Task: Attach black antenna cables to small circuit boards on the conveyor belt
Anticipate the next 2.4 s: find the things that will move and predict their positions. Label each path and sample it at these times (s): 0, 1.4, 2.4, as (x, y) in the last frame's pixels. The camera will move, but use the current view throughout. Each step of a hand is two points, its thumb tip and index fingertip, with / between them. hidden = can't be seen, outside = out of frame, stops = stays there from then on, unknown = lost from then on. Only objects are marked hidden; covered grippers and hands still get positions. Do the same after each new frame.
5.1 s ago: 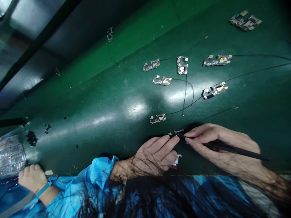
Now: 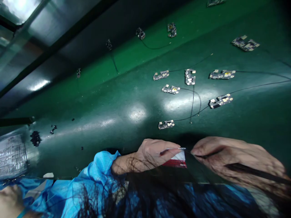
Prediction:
black tweezers: (239, 168) (210, 131) (208, 133)
red and white sticker sheet: (176, 159) (171, 150) (169, 148)
left hand: (175, 149)/(178, 148) (169, 150)/(166, 146) (167, 144)/(166, 144)
right hand: (196, 155)/(208, 169) (174, 127)/(181, 134) (174, 128)/(180, 134)

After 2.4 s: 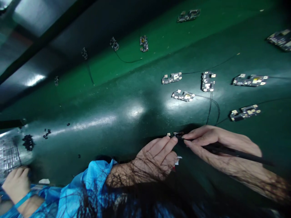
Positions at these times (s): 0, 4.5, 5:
black tweezers: (230, 152) (105, 77) (98, 77)
small circuit board with yellow patch and cable: (144, 43) (101, 79) (92, 80)
right hand: (184, 141)/(192, 149) (99, 81)/(97, 76) (88, 84)/(91, 80)

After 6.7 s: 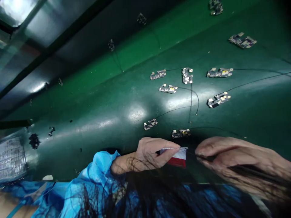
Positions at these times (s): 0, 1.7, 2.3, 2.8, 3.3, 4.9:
black tweezers: hidden (225, 151) (221, 149) (218, 148) (219, 148) (239, 144)
red and white sticker sheet: (177, 157) hidden hidden (173, 150) (173, 150) (157, 135)

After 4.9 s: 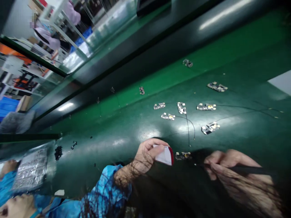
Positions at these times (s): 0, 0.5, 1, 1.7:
black tweezers: (236, 169) (241, 169) (247, 169) (237, 189)
red and white sticker sheet: (164, 155) (137, 104) (131, 102) hidden
small circuit board with black cable: (142, 90) (135, 94) (132, 94) (186, 170)
left hand: (166, 147)/(166, 149) (138, 94)/(135, 97) (132, 94)/(129, 96) (183, 185)/(183, 179)

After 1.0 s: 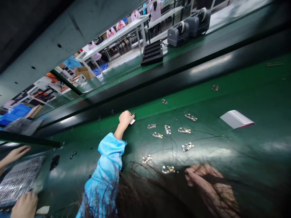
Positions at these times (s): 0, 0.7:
black tweezers: (209, 179) (205, 197)
small circuit board with black cable: (133, 115) (166, 178)
left hand: (134, 115)/(131, 116) (171, 203)/(171, 199)
right hand: (191, 174)/(197, 181) (179, 187)/(190, 197)

